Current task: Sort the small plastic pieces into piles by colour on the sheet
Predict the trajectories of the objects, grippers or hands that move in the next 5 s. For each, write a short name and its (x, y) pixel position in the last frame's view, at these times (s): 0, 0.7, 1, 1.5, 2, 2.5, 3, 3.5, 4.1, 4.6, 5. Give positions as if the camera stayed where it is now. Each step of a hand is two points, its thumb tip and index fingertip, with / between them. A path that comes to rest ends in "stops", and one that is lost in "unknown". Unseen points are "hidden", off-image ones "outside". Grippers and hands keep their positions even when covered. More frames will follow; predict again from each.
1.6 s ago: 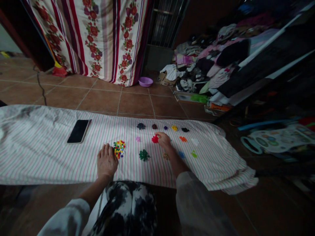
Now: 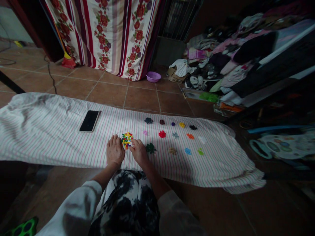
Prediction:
small red plastic piece: hidden hidden hidden hidden (131, 141) (133, 141) (134, 142) (157, 136) (166, 134) (165, 134) hidden
left hand: (121, 144)/(121, 139) (121, 145)/(121, 139) (124, 150)/(121, 140) (124, 153)/(121, 141) (121, 150)/(121, 141) stops
right hand: (131, 147)/(129, 143) (134, 146)/(130, 141) (135, 141)/(132, 138) (133, 141)/(131, 137) (134, 142)/(132, 141) (135, 143)/(134, 141) (134, 144)/(134, 141) (157, 137)/(157, 135) (167, 136)/(166, 135) (166, 137)/(164, 135) (163, 135)/(159, 132)

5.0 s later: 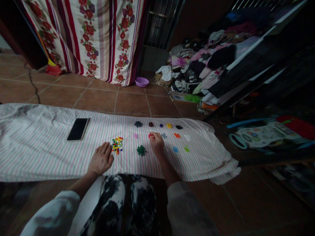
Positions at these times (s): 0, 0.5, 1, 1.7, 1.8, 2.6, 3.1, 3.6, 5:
small red plastic piece: hidden (122, 138) (122, 138) (125, 140) (125, 140) (129, 139) (150, 135) (155, 136) (146, 135)
right hand: (152, 137)/(148, 134) (127, 142)/(122, 138) (124, 141)/(122, 139) (125, 142)/(124, 142) (126, 142)/(124, 142) (130, 141)/(128, 140) (151, 138)/(149, 136) (157, 137)/(156, 135) (146, 136)/(143, 136)

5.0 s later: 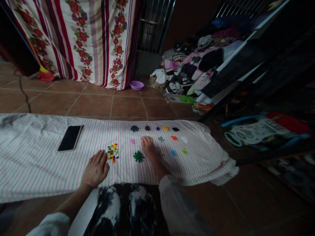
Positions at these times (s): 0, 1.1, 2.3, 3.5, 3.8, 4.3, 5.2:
right hand: (142, 141)/(140, 140) (143, 139)/(141, 140) (149, 149)/(145, 148) (121, 155)/(116, 152) (120, 156)/(116, 154) (118, 157)/(116, 155) (118, 157)/(116, 154)

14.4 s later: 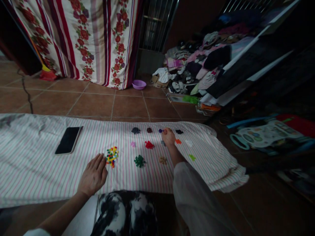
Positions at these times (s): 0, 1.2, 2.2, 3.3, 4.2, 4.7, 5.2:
small dark green plastic piece: hidden hidden hidden hidden hidden (112, 154) (119, 154)
right hand: (164, 132)/(163, 130) (150, 137)/(147, 135) (118, 163)/(113, 161) (116, 157)/(112, 153) (114, 156)/(110, 154) (113, 155)/(110, 154) (120, 155)/(116, 153)

